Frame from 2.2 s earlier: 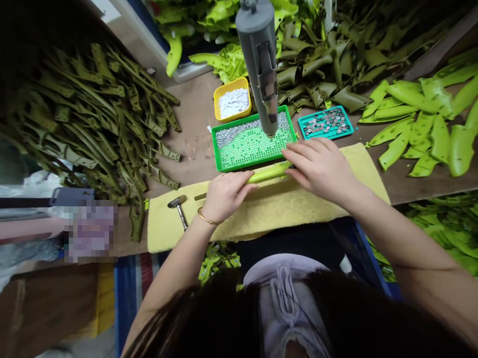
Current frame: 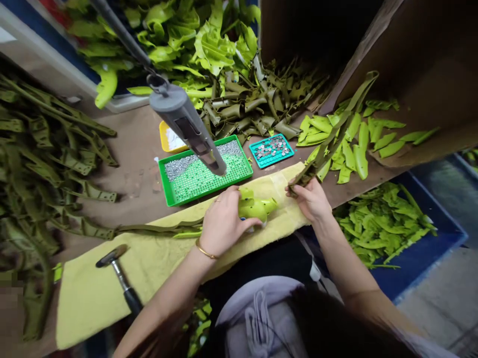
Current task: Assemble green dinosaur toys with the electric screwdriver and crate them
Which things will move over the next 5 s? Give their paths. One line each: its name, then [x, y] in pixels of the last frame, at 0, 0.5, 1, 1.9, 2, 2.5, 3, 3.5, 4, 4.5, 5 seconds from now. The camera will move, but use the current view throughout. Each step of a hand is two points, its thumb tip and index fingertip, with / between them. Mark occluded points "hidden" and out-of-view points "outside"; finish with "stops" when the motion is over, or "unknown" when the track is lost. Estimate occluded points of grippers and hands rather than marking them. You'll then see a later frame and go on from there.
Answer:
lime green dinosaur toy body with olive limb: [250, 208] [251, 215] [250, 216] [247, 209] [245, 207] [240, 206] [237, 211] [242, 214] [246, 218] [244, 214] [241, 214]
long olive openwork bow limb: [336, 134] [331, 136] [347, 153] [311, 146] [310, 145] [296, 136] [292, 128] [338, 133] [295, 150] [290, 144] [286, 145]
short olive plastic sleeve: hidden hidden hidden [282, 130] [281, 122] [273, 186] [275, 191] [278, 197] [270, 191] [264, 192] [268, 180]
small lime green curved plastic piece: [324, 169] [324, 169] [324, 169] [324, 169] [324, 169] [324, 169] [324, 169] [324, 169] [324, 169] [323, 164] [298, 191]
left hand: [258, 221]/[243, 197] [260, 226]/[251, 201] [262, 227]/[252, 201] [254, 217]/[255, 198] [255, 217]/[255, 197] [260, 206]/[255, 190] [258, 212]/[254, 193] [269, 217]/[252, 205] [274, 204]/[269, 190] [278, 181]/[271, 185] [273, 180]/[269, 182]
right hand: [290, 190]/[296, 181] [284, 196]/[271, 196] [278, 204]/[268, 200] [281, 131]/[286, 130] [281, 123]/[286, 125] [273, 194]/[275, 181] unknown

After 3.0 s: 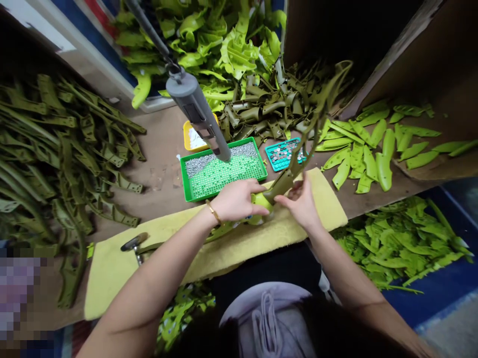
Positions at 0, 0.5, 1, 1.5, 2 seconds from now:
lime green dinosaur toy body with olive limb: [250, 209] [255, 213] [259, 217] [257, 213] [254, 213]
long olive openwork bow limb: [314, 129] [366, 136] [314, 152] [309, 146] [305, 147]
short olive plastic sleeve: [291, 193] [293, 199] [285, 192] [278, 193] [283, 181]
small lime green curved plastic piece: [342, 171] [342, 171] [342, 171] [343, 168] [313, 194]
left hand: [271, 212]/[268, 193] [283, 219]/[266, 205] [288, 205]/[283, 191] [294, 183]/[285, 186] [288, 181]/[284, 183]

